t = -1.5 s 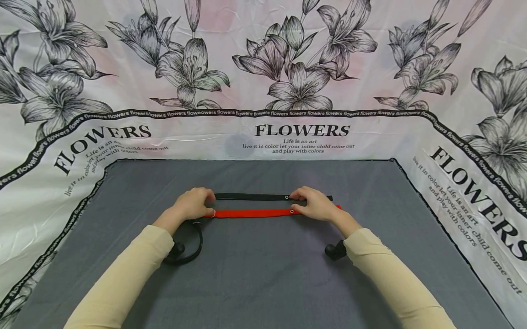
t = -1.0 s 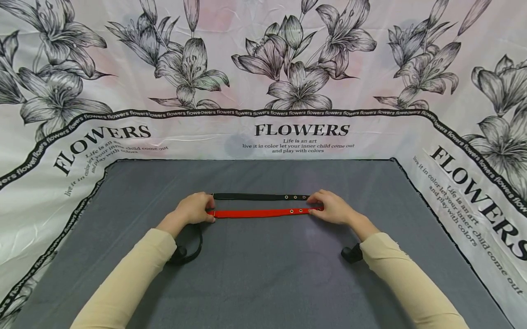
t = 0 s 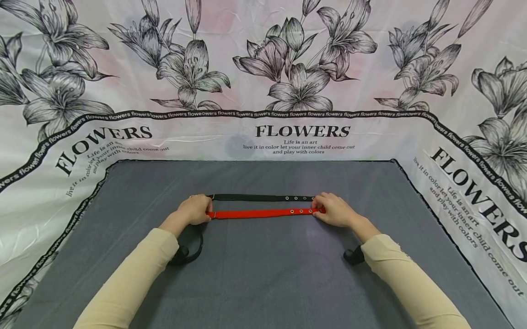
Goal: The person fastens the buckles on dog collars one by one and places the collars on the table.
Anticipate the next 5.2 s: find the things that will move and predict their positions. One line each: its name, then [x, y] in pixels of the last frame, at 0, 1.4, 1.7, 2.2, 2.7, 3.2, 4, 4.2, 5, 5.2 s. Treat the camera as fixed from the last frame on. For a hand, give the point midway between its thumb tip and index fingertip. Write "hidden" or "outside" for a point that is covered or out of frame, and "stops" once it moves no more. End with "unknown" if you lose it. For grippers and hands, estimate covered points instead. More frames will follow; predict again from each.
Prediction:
red dog collar: [259, 214] [259, 198] [258, 196] [256, 192] [257, 194] [256, 195] [257, 209] [259, 212] [261, 220] [260, 220]
left hand: [215, 217] [209, 200] [204, 198] [198, 192] [200, 187] [205, 176] [223, 174] [229, 172] [247, 178] [251, 179]
right hand: [317, 211] [319, 197] [324, 195] [325, 190] [322, 182] [317, 181] [299, 179] [294, 179] [276, 184] [273, 185]

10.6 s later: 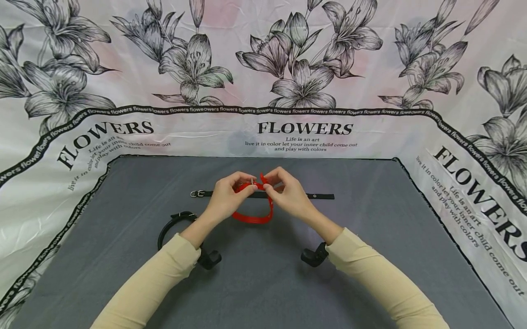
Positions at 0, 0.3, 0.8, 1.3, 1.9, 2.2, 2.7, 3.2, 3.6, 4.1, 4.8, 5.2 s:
left hand: [260, 183] [261, 184] [263, 186] [262, 184] [258, 179] [255, 176] [247, 166] [245, 167] [250, 169] [254, 171] [262, 183] [263, 185]

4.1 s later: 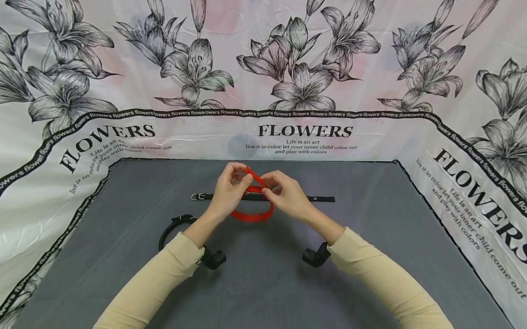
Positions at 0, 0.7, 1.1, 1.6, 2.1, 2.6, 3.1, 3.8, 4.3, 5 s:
left hand: [255, 173] [263, 185] [264, 187] [263, 186] [260, 184] [261, 183] [260, 181] [263, 186] stops
right hand: [264, 186] [267, 182] [265, 183] [264, 185] [271, 180] [270, 179] [269, 184] [272, 178] [270, 179] [273, 187]

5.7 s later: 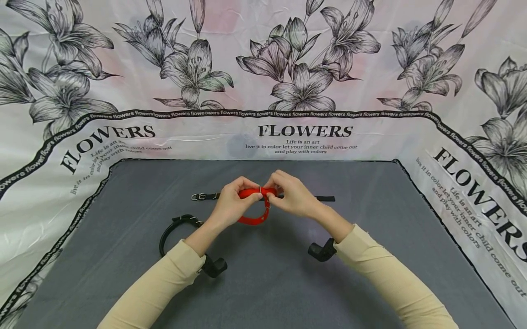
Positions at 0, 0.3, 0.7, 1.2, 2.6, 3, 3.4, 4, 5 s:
red dog collar: [252, 221] [253, 221] [254, 220] [255, 221] [253, 224] [252, 233] [251, 241] [253, 251] [256, 252]
left hand: [265, 191] [264, 190] [265, 189] [266, 186] [253, 184] [246, 194] [244, 205] [246, 216] [246, 216]
right hand: [271, 193] [269, 191] [274, 189] [270, 193] [274, 199] [272, 204] [270, 212] [272, 221] [276, 217]

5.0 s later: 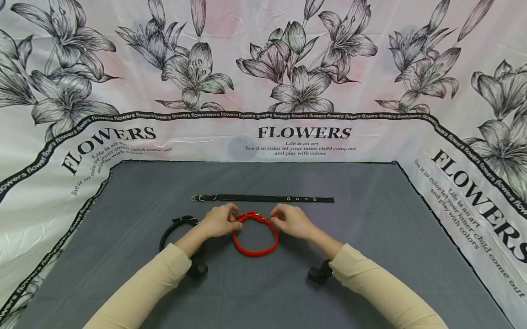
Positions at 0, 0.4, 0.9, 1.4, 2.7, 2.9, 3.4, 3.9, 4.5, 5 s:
black dog collar: [263, 198] [263, 198] [263, 198] [263, 198] [264, 197] [264, 194] [261, 184] [259, 186] [256, 186] [254, 184]
left hand: [245, 217] [237, 201] [233, 190] [229, 191] [225, 198] [224, 197] [220, 186] [213, 189] [201, 188] [200, 184]
right hand: [276, 218] [283, 205] [295, 198] [307, 195] [316, 196] [316, 192] [315, 183] [319, 184] [322, 183] [319, 179]

